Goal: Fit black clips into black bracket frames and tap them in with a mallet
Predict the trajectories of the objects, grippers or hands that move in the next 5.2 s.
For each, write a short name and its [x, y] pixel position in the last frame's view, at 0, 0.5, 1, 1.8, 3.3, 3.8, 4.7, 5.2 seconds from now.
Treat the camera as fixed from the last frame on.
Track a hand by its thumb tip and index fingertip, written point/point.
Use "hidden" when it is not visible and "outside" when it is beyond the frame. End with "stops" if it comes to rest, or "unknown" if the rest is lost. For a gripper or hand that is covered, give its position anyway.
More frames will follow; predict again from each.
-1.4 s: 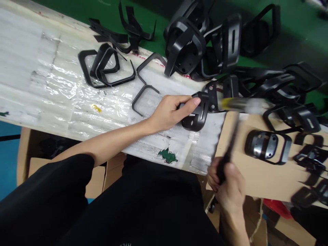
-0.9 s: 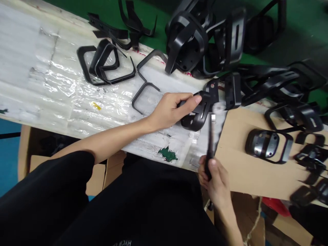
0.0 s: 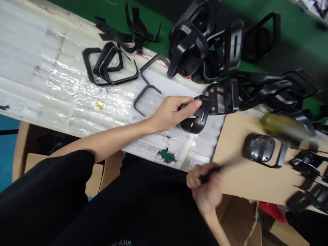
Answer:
mallet with yellow tip and black handle: [231, 164] [268, 158] [205, 143] [200, 145] [223, 144] [208, 138] stops
black slotted bracket frame: [195, 115] [165, 87] [162, 89] [191, 107] [181, 95] [194, 84] [199, 92] [204, 108]
left hand: [208, 101]/[181, 114] [156, 32]/[146, 79] [151, 44]/[145, 82] [199, 87]/[176, 104] [181, 54]/[160, 83] [180, 54]/[174, 76] [188, 61]/[188, 84] [195, 82]/[183, 105]
right hand: [226, 174]/[207, 177] [240, 167]/[224, 169] [205, 152]/[205, 143] [201, 154]/[198, 145] [217, 154]/[217, 147] [201, 108]/[201, 106] [198, 107]/[202, 112] [194, 122]/[209, 80]

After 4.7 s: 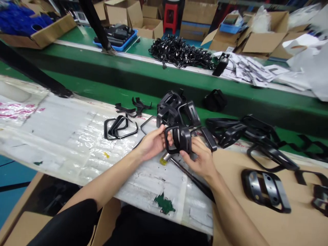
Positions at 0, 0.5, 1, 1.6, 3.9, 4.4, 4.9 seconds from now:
black slotted bracket frame: [179, 139] [183, 152] [184, 150] [186, 141] hidden hidden outside
left hand: [166, 124]/[170, 135] [174, 134]/[167, 150] [174, 136]/[180, 142] [182, 153]/[182, 141] unknown
right hand: [182, 150]/[185, 154] [177, 164]/[182, 133] [177, 161]/[182, 140] [194, 164]/[200, 123] unknown

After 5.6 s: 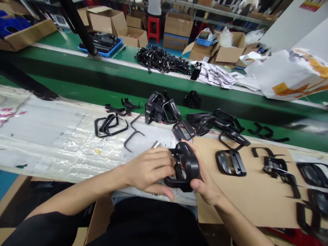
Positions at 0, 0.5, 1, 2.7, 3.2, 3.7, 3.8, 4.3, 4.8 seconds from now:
black slotted bracket frame: [183, 167] [178, 213] outside outside hidden hidden hidden hidden hidden
left hand: [176, 194]/[173, 181] outside outside unknown
right hand: [191, 186]/[185, 143] outside/[173, 237] outside [275, 224]/[271, 223] unknown

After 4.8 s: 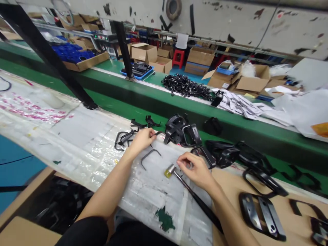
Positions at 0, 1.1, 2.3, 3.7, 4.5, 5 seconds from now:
black slotted bracket frame: [174, 133] [166, 131] [182, 151] [177, 154] [186, 160] [185, 162]
black U-shaped clip: [158, 133] [186, 156] [188, 152] hidden hidden hidden
left hand: [155, 136]/[155, 135] [170, 135]/[164, 131] [179, 140]/[183, 144] [177, 141]/[176, 151] [184, 152]/[185, 150] [179, 141]/[180, 152]
right hand: [179, 161]/[179, 164] [194, 154]/[192, 151] [194, 164]/[187, 165] [186, 166]/[180, 160] [180, 174]/[191, 143] [179, 176]/[190, 142]

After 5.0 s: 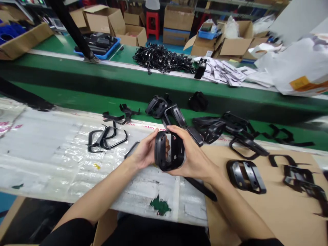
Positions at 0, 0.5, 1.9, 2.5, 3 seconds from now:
black slotted bracket frame: [170, 150] [173, 151] [171, 158] stops
right hand: [164, 167]/[168, 128] [169, 169]/[172, 129] [177, 139]/[172, 137] [179, 134]/[171, 141] [179, 133]/[173, 143]

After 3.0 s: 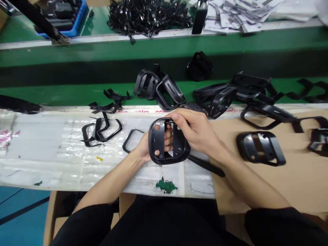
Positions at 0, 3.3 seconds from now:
black slotted bracket frame: [169, 141] [179, 137]
left hand: [165, 121]/[167, 128] [175, 134]/[178, 133]
right hand: [171, 114]/[168, 126] [184, 110]/[186, 128]

